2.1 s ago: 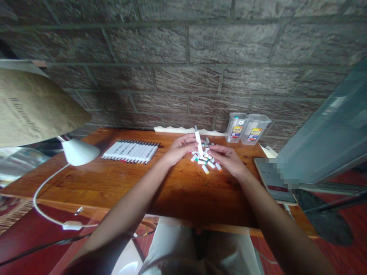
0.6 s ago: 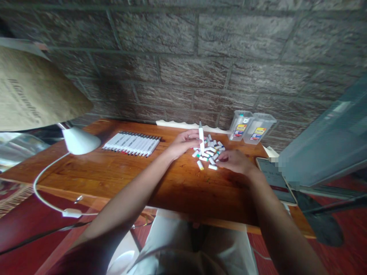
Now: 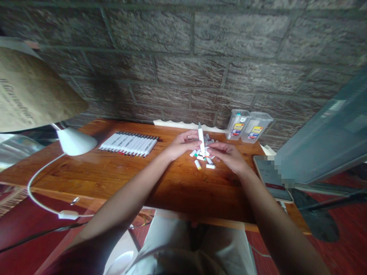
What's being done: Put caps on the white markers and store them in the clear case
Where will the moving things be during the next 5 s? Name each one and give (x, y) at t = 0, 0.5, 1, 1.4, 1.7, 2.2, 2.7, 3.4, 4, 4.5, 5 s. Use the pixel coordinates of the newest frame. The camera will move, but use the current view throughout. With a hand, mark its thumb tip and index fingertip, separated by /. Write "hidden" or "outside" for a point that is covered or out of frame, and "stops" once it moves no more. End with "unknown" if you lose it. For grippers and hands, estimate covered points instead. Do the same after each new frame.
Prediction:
white marker: (201, 140) (202, 141) (206, 152) (206, 156) (206, 157) (201, 141) (205, 148) (213, 134) (233, 142) (231, 141) (227, 144)
white marker cap with orange end: (209, 149) (209, 151) (218, 140) (221, 138) (223, 137) (215, 145) (209, 141) (199, 134) (202, 142) (201, 144) (202, 145)
left hand: (202, 144)/(203, 135) (202, 144)/(204, 135) (206, 156)/(208, 149) (206, 160)/(210, 154) (206, 161)/(211, 155) (204, 145)/(206, 141) (205, 152)/(208, 148) (203, 142)/(201, 139) (205, 148)/(205, 143) (206, 149)/(208, 146) (207, 151)/(207, 146)
right hand: (208, 151)/(205, 149) (207, 153)/(204, 150) (220, 139)/(218, 137) (224, 136)/(222, 135) (225, 135)/(223, 135) (211, 147)/(210, 143) (210, 146)/(209, 142) (213, 145)/(217, 142) (221, 138)/(223, 139) (217, 141)/(217, 141) (213, 143)/(213, 141)

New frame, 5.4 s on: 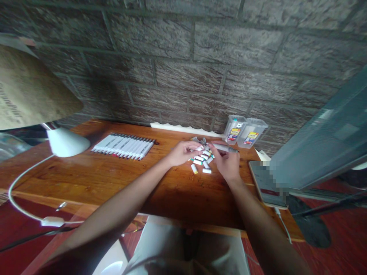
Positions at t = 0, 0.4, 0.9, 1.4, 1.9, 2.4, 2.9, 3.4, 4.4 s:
white marker: (221, 147) (227, 147) (234, 146) (234, 145) (232, 144) (231, 145) (231, 145) (231, 144) (228, 147)

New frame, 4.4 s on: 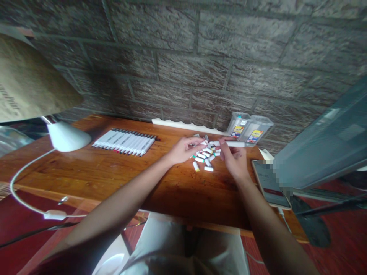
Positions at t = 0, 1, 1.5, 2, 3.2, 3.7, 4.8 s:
white marker: (232, 144) (227, 145) (242, 139) hidden (226, 148) (226, 152) (236, 140)
white marker cap with orange end: (204, 144) (208, 144) (205, 141) (206, 143) (194, 137) hidden hidden
left hand: (205, 148)/(208, 145) (206, 149)/(209, 148) (205, 145)/(209, 147) (207, 148)/(211, 146) (197, 137)/(194, 139) (197, 144)/(196, 144) (205, 150)/(205, 152)
right hand: (221, 139)/(220, 140) (215, 145)/(212, 144) (232, 136)/(230, 137) unknown

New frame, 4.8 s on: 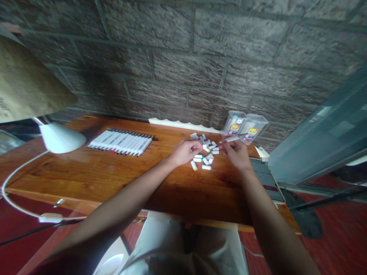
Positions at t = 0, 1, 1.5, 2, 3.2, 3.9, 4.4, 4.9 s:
white marker: (232, 139) (231, 140) (227, 143) (242, 137) (235, 143) (249, 138) (245, 138) (243, 141)
white marker cap: (198, 148) (201, 142) (203, 145) (205, 146) (206, 147) (207, 145) (207, 148) (205, 148)
left hand: (202, 150)/(203, 151) (204, 149)/(206, 144) (205, 150)/(207, 149) (208, 152)/(210, 151) (207, 152)/(210, 149) (207, 152)/(210, 147) (208, 154)/(211, 148) (209, 154)/(207, 149)
right hand: (222, 139)/(222, 140) (219, 139)/(216, 140) (213, 144)/(212, 143) (229, 137)/(227, 140) (220, 143)/(217, 145) (236, 135)/(231, 135) (232, 136)/(229, 137) (231, 137)/(227, 138)

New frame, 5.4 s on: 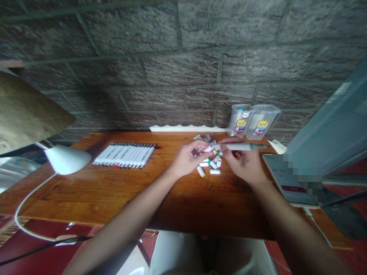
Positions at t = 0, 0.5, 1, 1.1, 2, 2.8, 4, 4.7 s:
white marker: (237, 147) (245, 140) (238, 146) (235, 146) (240, 146) (248, 137) (241, 141) (247, 136)
right hand: (221, 148)/(219, 147) (231, 140)/(229, 135) (222, 148)/(221, 148) (222, 148)/(221, 148) (224, 148)/(223, 147) (234, 137)/(232, 136) (226, 142)/(224, 138) (234, 137)/(232, 135)

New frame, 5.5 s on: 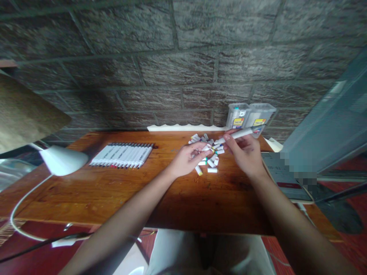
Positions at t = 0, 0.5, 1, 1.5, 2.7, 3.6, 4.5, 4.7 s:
white marker: (238, 134) (240, 135) (240, 135) (233, 139) (205, 130) (208, 136) (212, 140) (212, 141)
white marker cap: hidden hidden hidden hidden hidden (224, 141) (238, 124) (236, 127)
left hand: (210, 155)/(212, 151) (213, 156)/(213, 149) (212, 155)/(207, 147) (210, 155)/(207, 150) (207, 146)/(209, 147) (204, 149)/(206, 151) (205, 153)/(205, 155) (205, 153)/(205, 156)
right hand: (226, 138)/(226, 137) (231, 133)/(231, 142) (234, 130)/(233, 141) (227, 133)/(228, 146) (216, 146)/(214, 141) (224, 138)/(223, 135) (245, 127)/(245, 120) (242, 129)/(241, 122)

